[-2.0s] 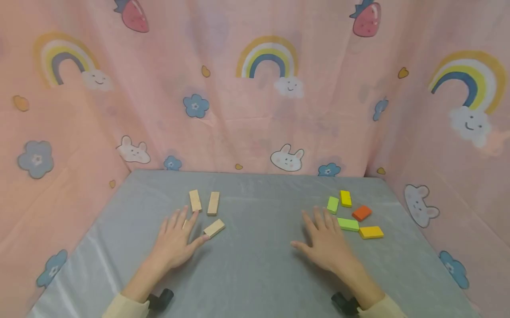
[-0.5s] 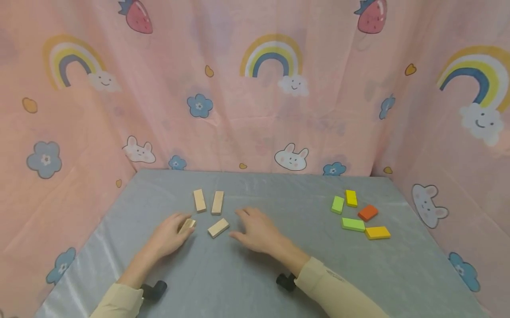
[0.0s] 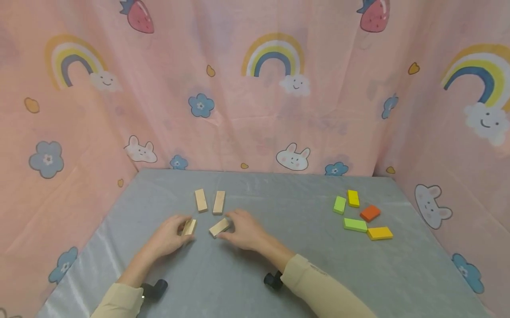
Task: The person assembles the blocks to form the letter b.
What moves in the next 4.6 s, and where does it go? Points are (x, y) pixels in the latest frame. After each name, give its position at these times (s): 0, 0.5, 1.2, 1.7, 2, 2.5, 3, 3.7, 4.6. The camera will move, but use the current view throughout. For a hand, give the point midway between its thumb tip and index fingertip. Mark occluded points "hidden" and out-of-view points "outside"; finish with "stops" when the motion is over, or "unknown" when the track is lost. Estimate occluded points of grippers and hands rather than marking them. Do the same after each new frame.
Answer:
plain wooden block: (219, 227) (218, 227) (216, 229) (223, 229) (232, 228) (245, 231) (261, 236) (274, 250) (270, 254)
pale striped wooden block: (190, 227) (189, 228) (189, 228) (191, 229) (191, 229) (192, 229) (200, 230) (213, 233) (223, 231)
left hand: (202, 225) (201, 227) (201, 228) (203, 228) (203, 229) (205, 229) (212, 229) (226, 234) (235, 231)
right hand: (229, 223) (225, 227) (223, 228) (229, 229) (237, 227) (251, 229) (266, 236) (279, 250) (277, 254)

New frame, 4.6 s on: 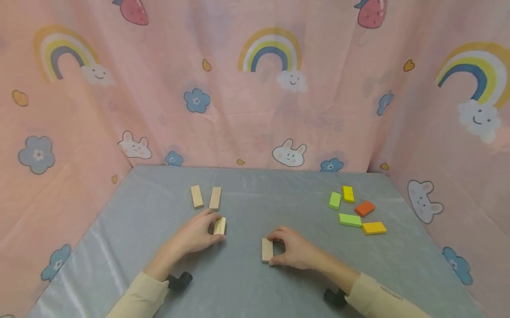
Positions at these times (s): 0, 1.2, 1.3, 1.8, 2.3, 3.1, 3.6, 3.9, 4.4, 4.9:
pale striped wooden block: (220, 227) (251, 220) (255, 220) (262, 224) (265, 227) (266, 229) (265, 230) (264, 230) (260, 231) (260, 231)
left hand: (232, 228) (263, 220) (265, 220) (274, 224) (273, 224) (274, 226) (273, 227) (272, 227) (268, 228) (267, 227)
right hand: (274, 250) (275, 255) (275, 255) (275, 255) (275, 255) (274, 255) (273, 256) (272, 257) (268, 258) (268, 258)

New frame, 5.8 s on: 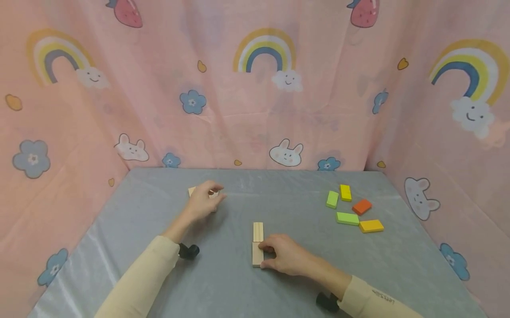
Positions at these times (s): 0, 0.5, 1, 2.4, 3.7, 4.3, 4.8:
plain wooden block: (214, 194) (214, 194) (213, 199) (213, 201) (226, 204) (238, 205) (247, 206)
left hand: (233, 191) (225, 193) (225, 196) (227, 200) (236, 204) (249, 204) (258, 204)

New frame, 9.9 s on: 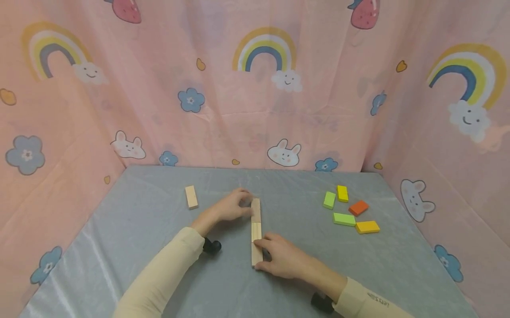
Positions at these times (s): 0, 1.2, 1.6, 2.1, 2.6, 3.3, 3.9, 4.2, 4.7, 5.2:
plain wooden block: (191, 197) (191, 197) (192, 195) (192, 196) (203, 195) (224, 193) (238, 190) (244, 189) (249, 189) (253, 188)
left hand: (261, 203) (211, 184) (203, 192) (203, 196) (214, 194) (234, 192) (249, 189) (253, 189) (260, 188) (263, 187)
right hand: (262, 254) (262, 254) (262, 255) (263, 255) (262, 255) (265, 255) (264, 248) (263, 237) stops

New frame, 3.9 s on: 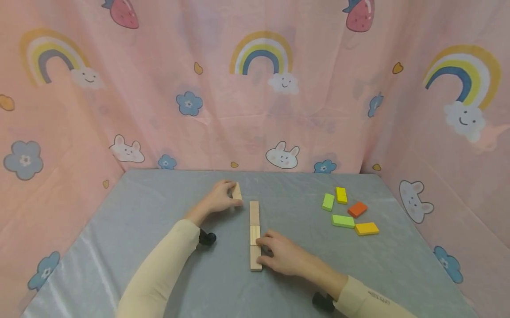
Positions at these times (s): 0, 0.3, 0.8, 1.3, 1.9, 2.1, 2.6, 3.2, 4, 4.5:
plain wooden block: (237, 193) (242, 192) (247, 191) (251, 190) stops
left hand: (247, 191) (252, 191) (258, 190) (261, 189) (264, 188) (263, 189) (263, 189) (263, 189) (263, 199) (265, 210)
right hand: (263, 251) (262, 240) (262, 238) (262, 239) (262, 239) (262, 239) (262, 239) (262, 239) (271, 238) (296, 232)

